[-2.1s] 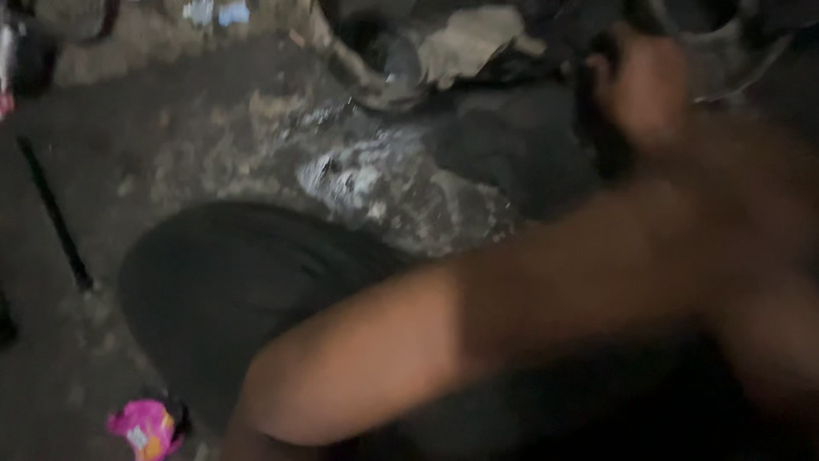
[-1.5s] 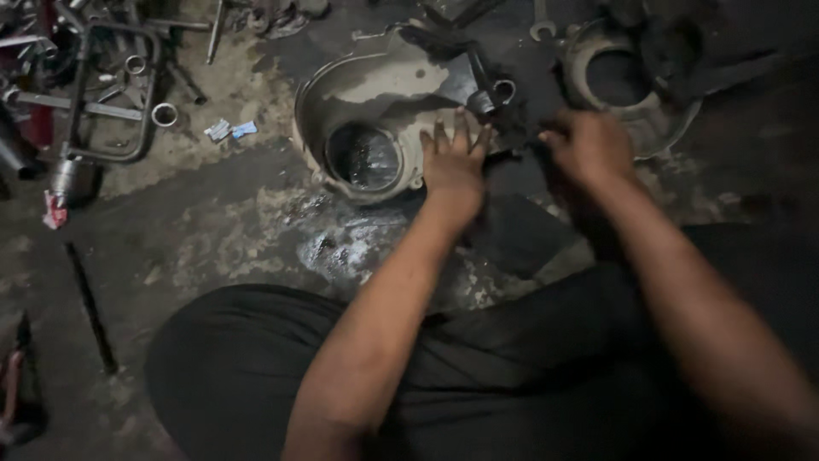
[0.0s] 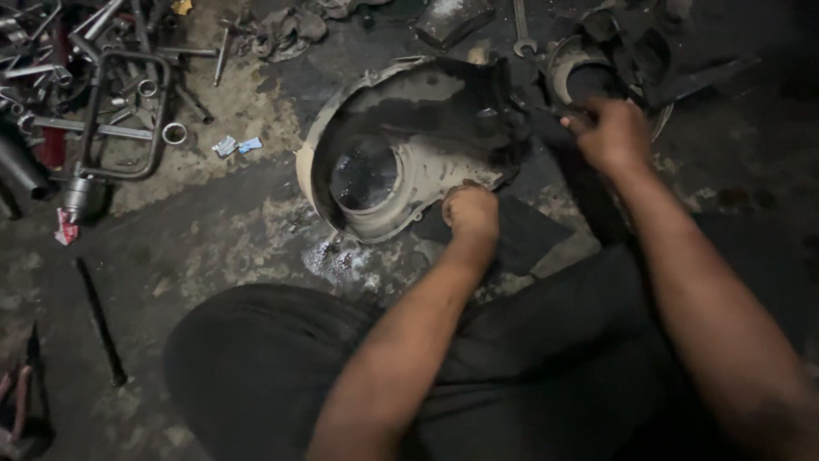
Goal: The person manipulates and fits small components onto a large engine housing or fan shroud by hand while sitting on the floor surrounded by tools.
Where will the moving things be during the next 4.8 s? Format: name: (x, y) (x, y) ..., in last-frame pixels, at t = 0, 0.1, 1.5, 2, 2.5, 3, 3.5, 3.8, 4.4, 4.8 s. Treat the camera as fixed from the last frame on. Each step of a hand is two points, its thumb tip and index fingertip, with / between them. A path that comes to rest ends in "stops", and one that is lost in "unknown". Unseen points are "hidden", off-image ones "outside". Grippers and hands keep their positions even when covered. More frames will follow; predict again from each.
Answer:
dusty grey-black fan shroud: (412, 143) (413, 145) (411, 128) (434, 111) (442, 123) (438, 120) (432, 133) (433, 122) (442, 117) (443, 121)
thin dark metal blade tool: (563, 111) (570, 104) (545, 80) (507, 195) (497, 186) (519, 128) (484, 157) (486, 152) (494, 152) (483, 164)
left hand: (475, 203)/(465, 194) (477, 207)/(470, 201) (473, 201)/(446, 162) (479, 177)/(471, 152) (492, 240)/(477, 224) (405, 159)/(362, 137) (418, 172)/(396, 166) (410, 157)/(375, 146) (427, 162)/(385, 154) (424, 161)/(387, 152)
right hand: (563, 121)/(580, 103) (567, 114)/(586, 98) (550, 85)/(544, 79) (522, 210)/(503, 185) (518, 190)/(509, 168) (535, 139)/(553, 120) (504, 162)/(499, 141) (511, 176)/(479, 148) (495, 187)/(485, 157) (493, 180)/(491, 154)

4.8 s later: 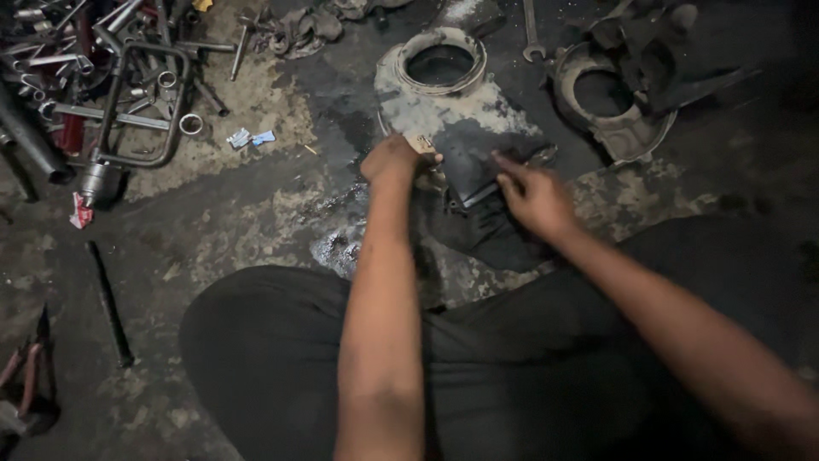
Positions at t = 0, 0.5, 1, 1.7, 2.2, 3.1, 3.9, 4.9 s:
thin dark metal blade tool: (494, 159) (473, 175) (456, 177) (459, 184) (456, 178) (451, 168) stops
left hand: (438, 158)/(402, 149) (438, 156)/(404, 152) (437, 151)/(400, 150) (436, 156)/(393, 142) (434, 154)/(393, 141) (434, 158)/(391, 143) (437, 160)/(391, 147) (420, 150)/(399, 149)
right hand: (503, 175)/(502, 150) (492, 182)/(491, 162) (477, 188)/(467, 169) (482, 194)/(468, 176) (442, 107)/(454, 110) (498, 107)/(504, 84) (461, 125)/(468, 121) (485, 130)/(487, 115)

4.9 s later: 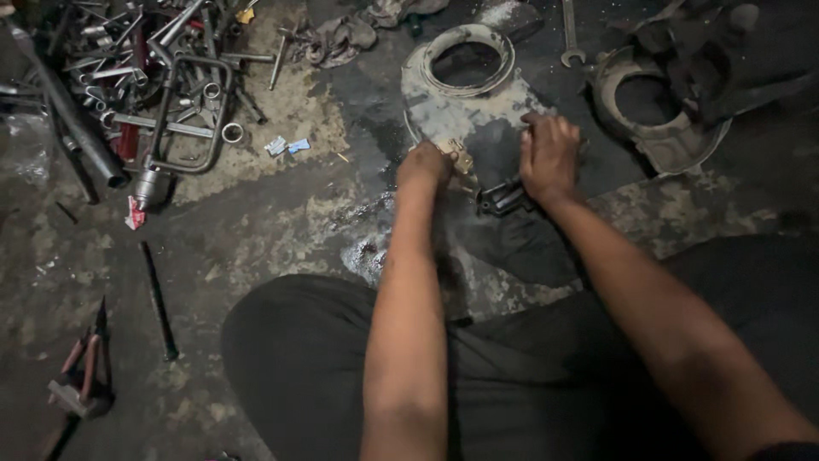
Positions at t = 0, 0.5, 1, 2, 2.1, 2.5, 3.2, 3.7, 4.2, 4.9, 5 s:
dusty grey-black fan shroud: (480, 119) (481, 121) (486, 117) (487, 118) (486, 113) (488, 113) (495, 122) (488, 116) (504, 107) (495, 116) (495, 115)
thin dark metal blade tool: (499, 187) (499, 187) hidden hidden hidden hidden hidden hidden (563, 167) (517, 131) (516, 130)
left hand: (454, 154)/(433, 153) (455, 157)/(435, 159) (452, 148)/(420, 143) (456, 147)/(423, 143) (455, 145)/(424, 142) (458, 147)/(426, 141) (456, 144)/(428, 138) (456, 150)/(444, 144) (475, 141)/(445, 140) (475, 153)/(443, 144) (476, 155)/(441, 145)
right hand: (523, 134)/(525, 119) (514, 152)/(523, 142) (520, 196)/(529, 173) (559, 198)/(567, 182) (562, 208)/(571, 192) (543, 195)/(551, 183) (537, 215)/(545, 170) (539, 233)/(552, 218) (587, 189)/(595, 180) (529, 121)/(544, 127) (530, 120)/(545, 128)

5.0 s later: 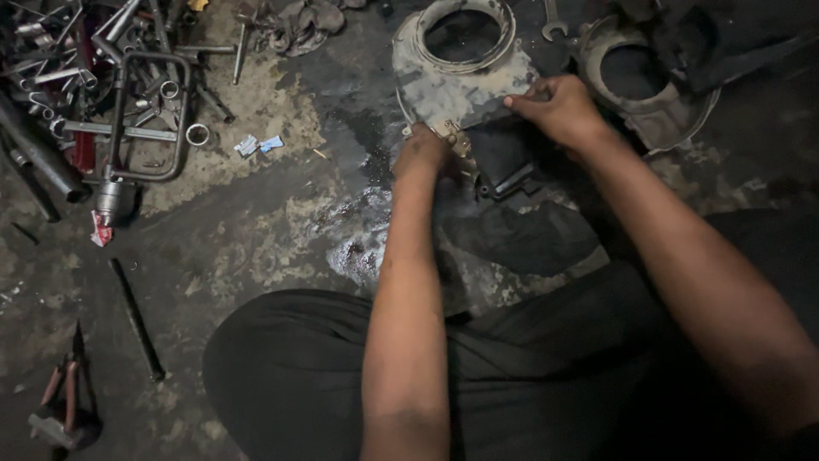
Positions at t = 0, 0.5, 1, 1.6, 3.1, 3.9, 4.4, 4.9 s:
thin dark metal blade tool: (493, 118) (495, 120) (496, 128) (500, 117) (519, 86) (531, 83) (536, 73) (541, 77)
left hand: (454, 144)/(417, 134) (452, 139)/(419, 136) (450, 136)/(419, 134) (452, 141)/(420, 133) (349, 115)/(285, 62) (486, 159)/(417, 79) stops
right hand: (508, 104)/(524, 111) (520, 116)/(514, 97) (519, 124)/(511, 107) (528, 114)/(519, 102) (544, 88)/(540, 79) (551, 79)/(548, 73) (553, 67)/(544, 69) (556, 70)/(545, 70)

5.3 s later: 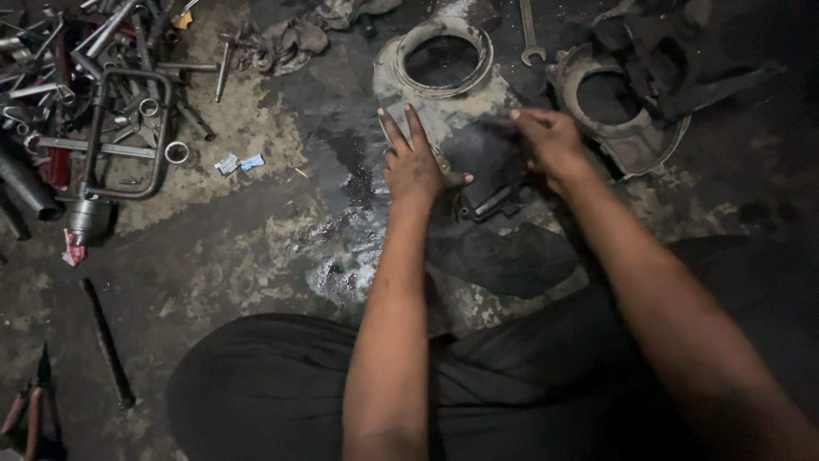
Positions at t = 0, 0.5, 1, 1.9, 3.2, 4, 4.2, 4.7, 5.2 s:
thin dark metal blade tool: (504, 119) (567, 61) hidden hidden hidden (542, 154) (554, 152) stops
left hand: (470, 181)/(402, 102) (472, 180)/(402, 103) (470, 183)/(403, 106) (471, 181)/(401, 107) (282, 152)/(273, 131) (309, 181)/(287, 175) (301, 180)/(290, 166) (308, 164)/(295, 152) (399, 188)/(410, 168)
right hand: (520, 112)/(516, 113) (611, 30)/(604, 39) outside/(735, 20) (504, 101)/(493, 117) (552, 155)/(557, 161) (539, 167)/(555, 152) (551, 150)/(573, 133) (540, 147)/(560, 134) (545, 147)/(566, 135)

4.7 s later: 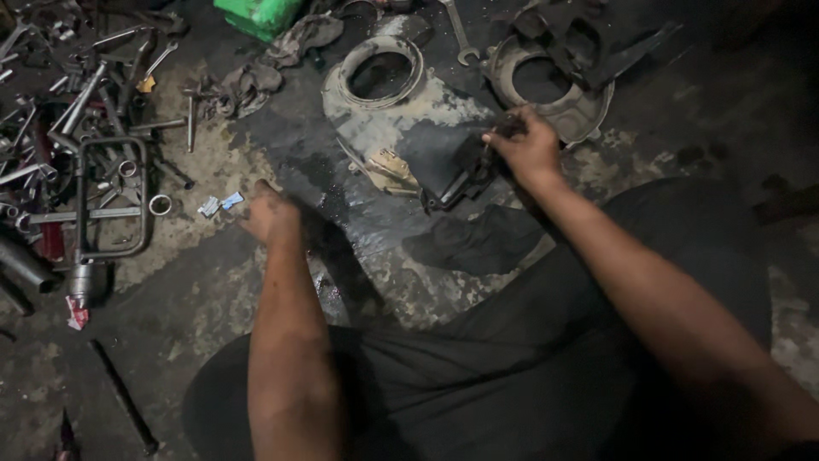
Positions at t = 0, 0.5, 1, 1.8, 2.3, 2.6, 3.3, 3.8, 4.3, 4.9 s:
thin dark metal blade tool: (493, 138) (496, 139) (499, 139) (503, 127) (504, 126) (517, 117) (487, 137) (496, 135) (493, 139) (499, 134)
left hand: (280, 195)/(267, 185) (360, 200)/(370, 179) (391, 202)/(411, 187) (456, 225)/(454, 228) (458, 189)/(458, 197) (459, 212)/(456, 219) (450, 197)/(446, 162) (423, 186)/(384, 139) (430, 194)/(387, 140) (375, 172)/(339, 123)
right hand: (487, 138)/(502, 122) (491, 137)/(508, 122) (495, 132)/(511, 121) (505, 118)/(524, 111) (507, 117)/(523, 110) (527, 101)/(543, 94) (499, 121)/(518, 117) (509, 119)/(524, 108) (497, 125)/(521, 120) (509, 114)/(536, 109)

